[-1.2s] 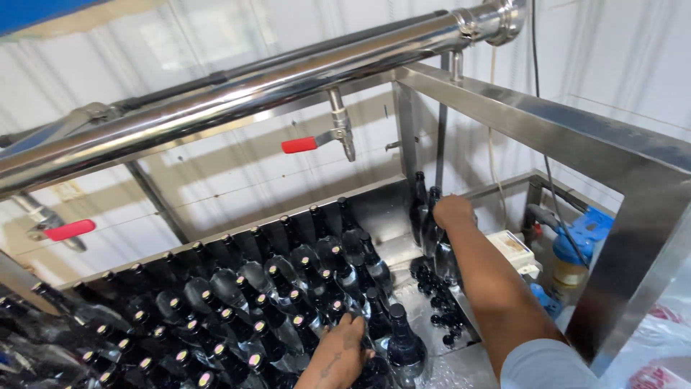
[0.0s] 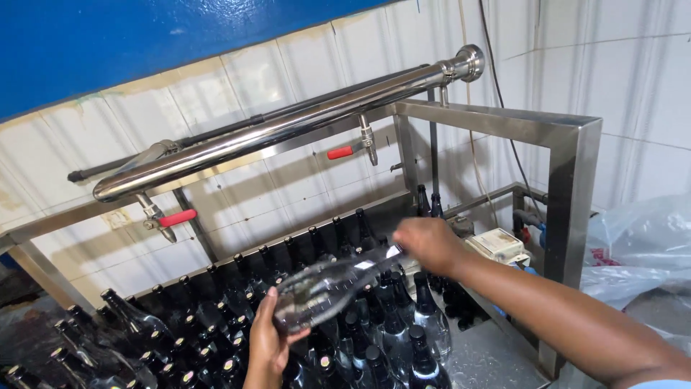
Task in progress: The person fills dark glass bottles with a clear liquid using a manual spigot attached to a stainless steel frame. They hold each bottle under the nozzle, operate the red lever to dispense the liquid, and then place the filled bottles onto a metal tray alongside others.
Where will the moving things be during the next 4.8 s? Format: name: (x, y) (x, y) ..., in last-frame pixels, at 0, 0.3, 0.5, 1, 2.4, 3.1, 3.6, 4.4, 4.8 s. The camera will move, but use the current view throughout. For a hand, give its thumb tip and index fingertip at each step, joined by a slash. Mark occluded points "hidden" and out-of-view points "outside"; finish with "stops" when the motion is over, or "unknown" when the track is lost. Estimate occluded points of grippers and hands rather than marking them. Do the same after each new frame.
dark glass bottle: (329, 290) (334, 290) (345, 300) (431, 300) hidden hidden (463, 346) stops
dark glass bottle: (437, 211) (437, 211) (437, 211) (437, 211) (437, 211) (443, 221) (389, 216) (326, 285) (335, 289)
black bottle cap: hidden (410, 251) hidden hidden hidden hidden (458, 311) stops
black bottle cap: hidden hidden hidden hidden hidden hidden (434, 184) (391, 228) hidden
left hand: (276, 292)/(287, 289) (280, 296)/(281, 292) (287, 293)/(300, 295) (398, 347)/(392, 328) (402, 332)/(392, 307) (365, 337)/(350, 318) (306, 260)/(331, 261) (262, 307)/(270, 305) (270, 308)/(274, 298)
right hand: (396, 240)/(399, 244) (406, 219)/(404, 228) (419, 258)/(424, 253) (502, 201)/(495, 219) (435, 281)/(435, 284) (438, 208)/(437, 206) (421, 181)/(410, 178) (398, 235)/(385, 215) (390, 227)/(387, 239)

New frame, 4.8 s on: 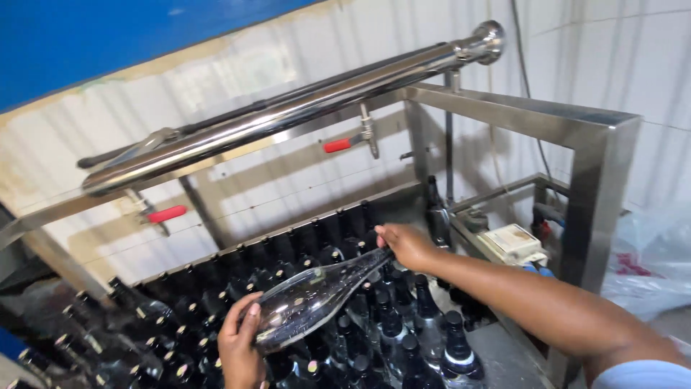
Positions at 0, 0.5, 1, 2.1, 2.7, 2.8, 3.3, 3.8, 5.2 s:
dark glass bottle: (313, 299) (351, 279) (455, 237) (438, 289) (438, 289) (438, 289) (438, 289) (438, 289) hidden
dark glass bottle: (437, 216) (437, 216) (437, 216) (437, 216) (435, 208) (432, 212) (438, 220) (350, 265) (393, 263)
left hand: (255, 310)/(261, 299) (337, 323)/(321, 286) (386, 320)/(378, 293) (382, 353)/(378, 320) (376, 328)/(379, 317) (369, 342)/(375, 324) (374, 308)/(358, 283) (294, 274)/(311, 268) (360, 311)/(370, 302)
right hand: (384, 228)/(382, 240) (407, 217)/(403, 230) (440, 208)/(445, 207) (461, 323)/(461, 310) (431, 183)/(430, 180) (429, 185)/(429, 181) (433, 196)/(424, 183) (414, 201)/(404, 192) (414, 195)/(415, 215)

